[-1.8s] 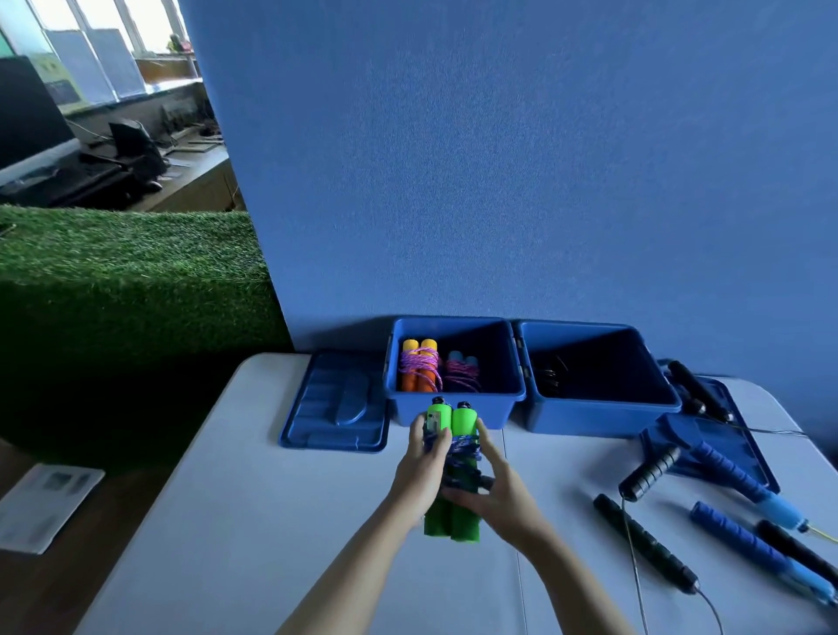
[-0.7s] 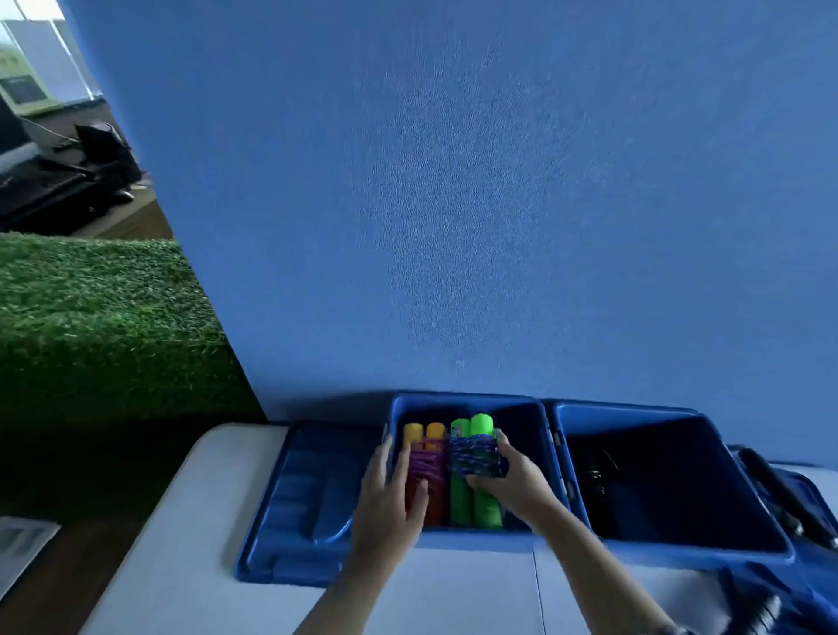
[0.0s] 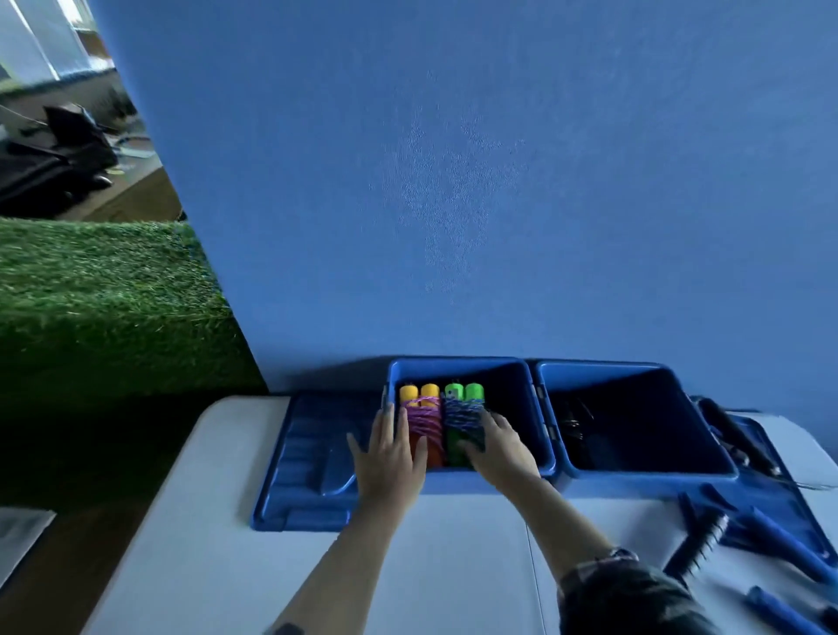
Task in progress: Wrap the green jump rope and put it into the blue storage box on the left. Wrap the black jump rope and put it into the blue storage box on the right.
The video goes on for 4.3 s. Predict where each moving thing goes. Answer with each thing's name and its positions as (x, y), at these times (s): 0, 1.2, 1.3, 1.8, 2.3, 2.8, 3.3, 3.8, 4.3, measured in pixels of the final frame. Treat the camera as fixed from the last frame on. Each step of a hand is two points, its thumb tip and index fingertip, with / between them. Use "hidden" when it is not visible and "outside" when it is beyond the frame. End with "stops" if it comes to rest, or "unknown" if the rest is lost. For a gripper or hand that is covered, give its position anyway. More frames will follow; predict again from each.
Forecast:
black jump rope with green-striped handles: (692, 592) (692, 592) (692, 592) (699, 601) (598, 599) (555, 624) outside outside outside
left hand: (424, 436)/(401, 412) (697, 602)/(672, 549) (723, 592)/(702, 540) (705, 580)/(713, 542) outside/(595, 599) outside outside/(600, 615) outside/(585, 630) outside
right hand: (460, 441)/(480, 409) outside/(759, 630) outside/(751, 630) outside outside outside outside outside outside

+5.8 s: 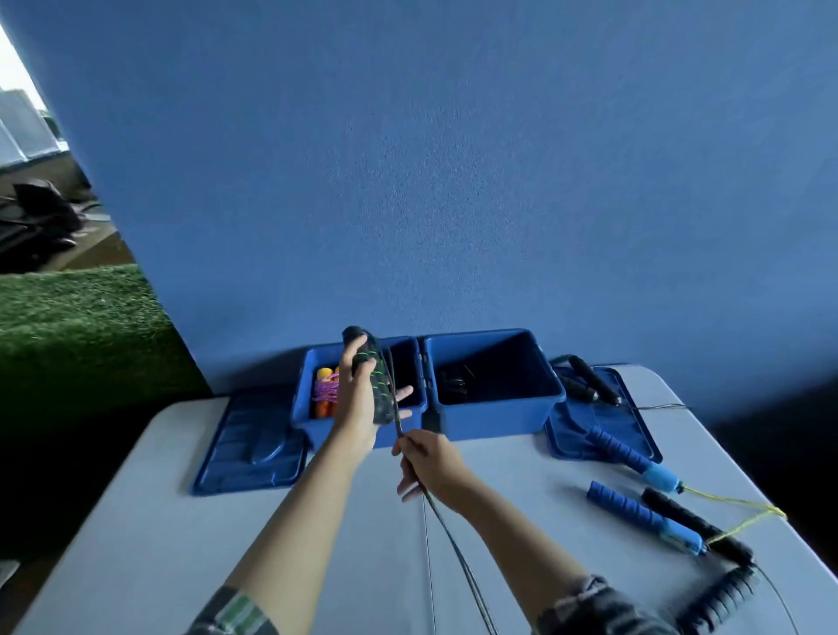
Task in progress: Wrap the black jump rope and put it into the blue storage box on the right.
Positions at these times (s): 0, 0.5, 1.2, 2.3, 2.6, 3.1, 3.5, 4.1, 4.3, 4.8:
black jump rope with green-striped handles: (372, 376) (299, 348) (297, 314) (444, 418) (404, 350) (359, 341) (389, 394) (435, 457) (437, 450) (434, 435)
left hand: (374, 363)/(380, 337) (306, 345)/(304, 317) (309, 325)/(317, 295) (420, 413)/(436, 382) (379, 354)/(381, 337) (349, 342)/(335, 328) (376, 384)/(381, 387) (443, 484)/(437, 425) (446, 482)/(434, 419) (421, 446)/(428, 399)
right hand: (406, 441)/(396, 461) (459, 476)/(472, 499) (501, 408)/(499, 427) (493, 423)/(482, 435) (435, 427)/(422, 453) (421, 479)/(412, 486) (405, 459)/(402, 475) (448, 398)/(450, 403) (445, 405)/(446, 404) (484, 436)/(467, 443)

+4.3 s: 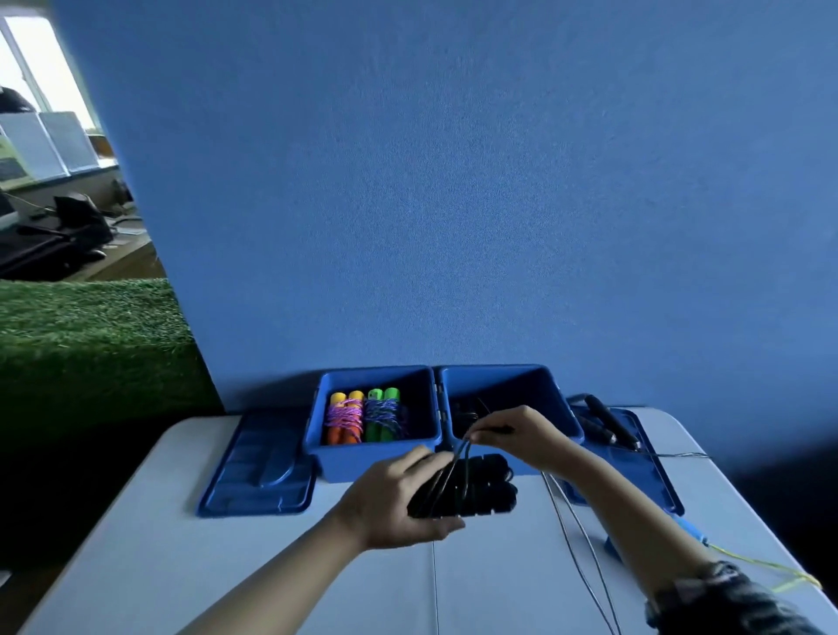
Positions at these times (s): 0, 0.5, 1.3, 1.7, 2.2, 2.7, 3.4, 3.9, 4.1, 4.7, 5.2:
black jump rope with green-striped handles: (456, 487) (452, 471) (358, 376) (356, 393) (364, 398) (374, 402) (410, 427) (462, 499) (455, 486) (425, 426) (381, 401)
left hand: (465, 523)/(454, 455) (441, 483)/(449, 433) (357, 378)/(337, 356) (355, 403)/(335, 384) (367, 407)/(346, 389) (372, 410)/(350, 391) (407, 439)/(395, 417) (449, 501)/(457, 460) (463, 520)/(448, 455) (433, 444)/(420, 392) (396, 406)/(369, 382)
right hand: (466, 440)/(465, 439) (502, 475)/(485, 481) (422, 528)/(425, 534) (455, 529)/(464, 547) (463, 518)/(452, 529) (440, 496)/(441, 496) (447, 479)/(467, 498) (463, 432)/(469, 452) (457, 430)/(467, 447) (459, 463)/(449, 461) (434, 512)/(423, 526)

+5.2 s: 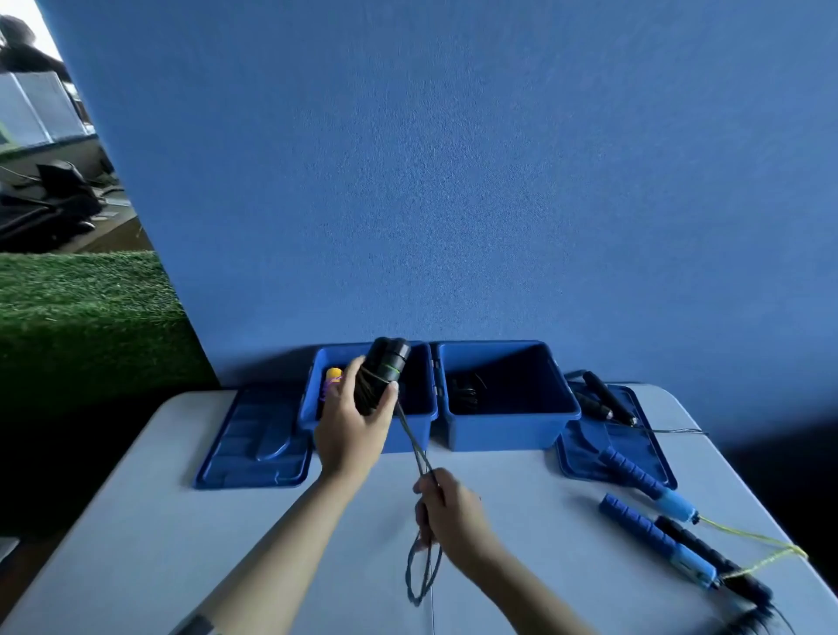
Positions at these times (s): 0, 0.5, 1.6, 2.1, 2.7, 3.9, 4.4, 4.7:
black jump rope with green-striped handles: (376, 377) (368, 389) (433, 457) (376, 391) (415, 484) (396, 436) (404, 455) (405, 470)
left hand: (391, 382)/(364, 358) (380, 394)/(348, 369) (431, 468)/(429, 421) (383, 398)/(358, 374) (419, 497)/(419, 449) (405, 449)/(381, 418) (402, 465)/(387, 429) (404, 480)/(390, 444)
right hand: (429, 487)/(417, 501) (431, 505)/(424, 527) (469, 457)/(463, 466) (428, 495)/(413, 503) (452, 454)/(446, 466) (435, 494)/(438, 508) (452, 511)/(451, 501) (455, 517)/(446, 508)

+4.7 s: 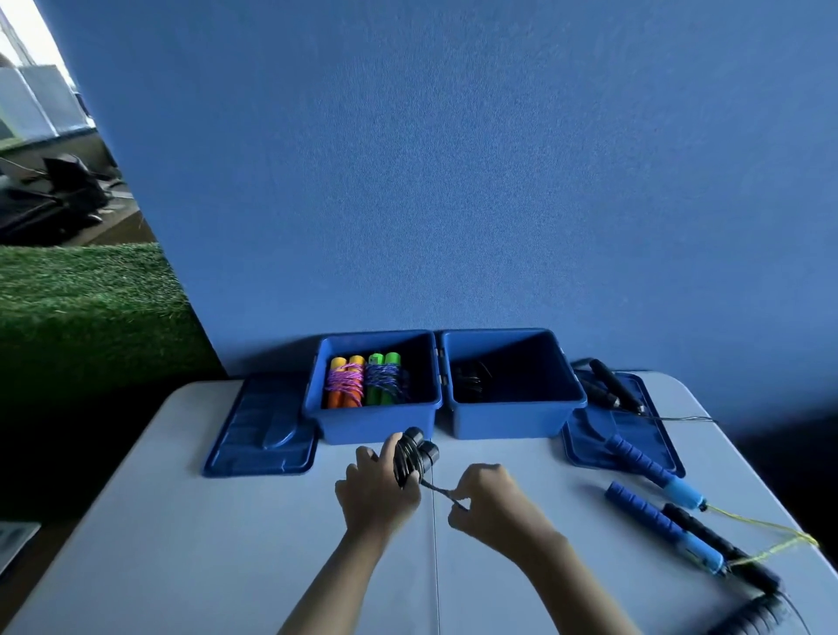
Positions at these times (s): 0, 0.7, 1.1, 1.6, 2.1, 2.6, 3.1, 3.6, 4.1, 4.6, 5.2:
black jump rope with green-striped handles: (409, 458) (445, 493) (450, 490) (455, 485) (432, 477) (445, 468) (432, 474) (439, 453) (498, 408) (517, 363) (505, 390)
left hand: (408, 468)/(393, 432) (445, 511)/(442, 448) (448, 531)/(450, 473) (441, 524)/(465, 456) (452, 474)/(435, 442) (445, 450)/(442, 433) (419, 430)/(424, 426) (427, 413)/(428, 411) (494, 372)/(481, 366) (483, 376)/(460, 350) (478, 390)/(456, 370)
right hand: (458, 505)/(449, 495) (456, 424)/(463, 438) (463, 426)/(470, 442) (460, 433)/(467, 447) (456, 446)/(454, 463) (470, 452)/(462, 457) (462, 458)/(446, 450) (451, 465)/(452, 416) (495, 429)/(520, 368) (520, 383)/(527, 343) (501, 406)/(512, 398)

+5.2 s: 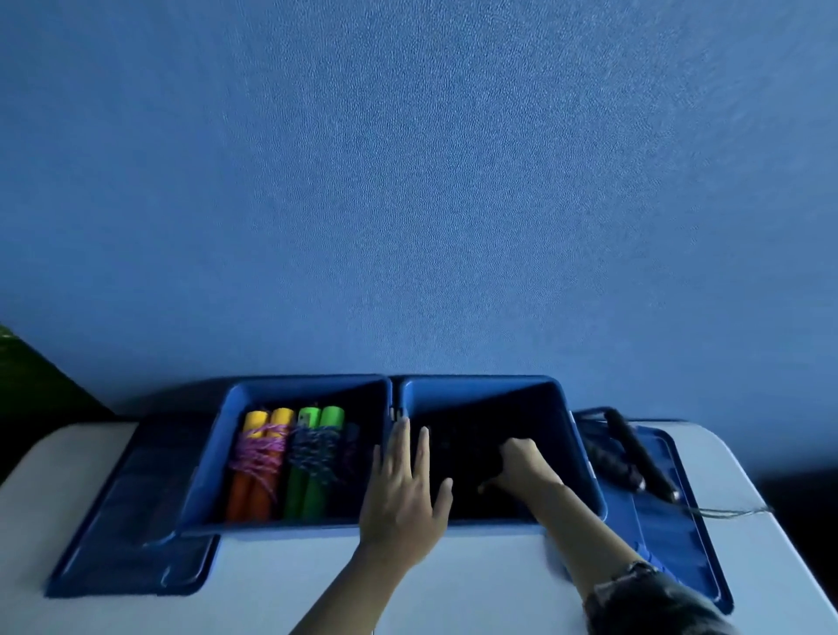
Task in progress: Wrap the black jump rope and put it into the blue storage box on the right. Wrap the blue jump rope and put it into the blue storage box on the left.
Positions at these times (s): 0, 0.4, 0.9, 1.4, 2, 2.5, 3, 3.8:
blue jump rope with yellow cord: (659, 564) (659, 564) (659, 564) (659, 564) (659, 564) (659, 564) (640, 625) outside
left hand: (445, 484)/(418, 440) (444, 487)/(417, 447) (448, 490)/(424, 439) (465, 598)/(464, 527) outside outside outside outside
right hand: (479, 494)/(497, 474) (470, 490)/(499, 422) (488, 495)/(511, 467) (515, 602)/(536, 545) outside outside outside/(732, 628) outside

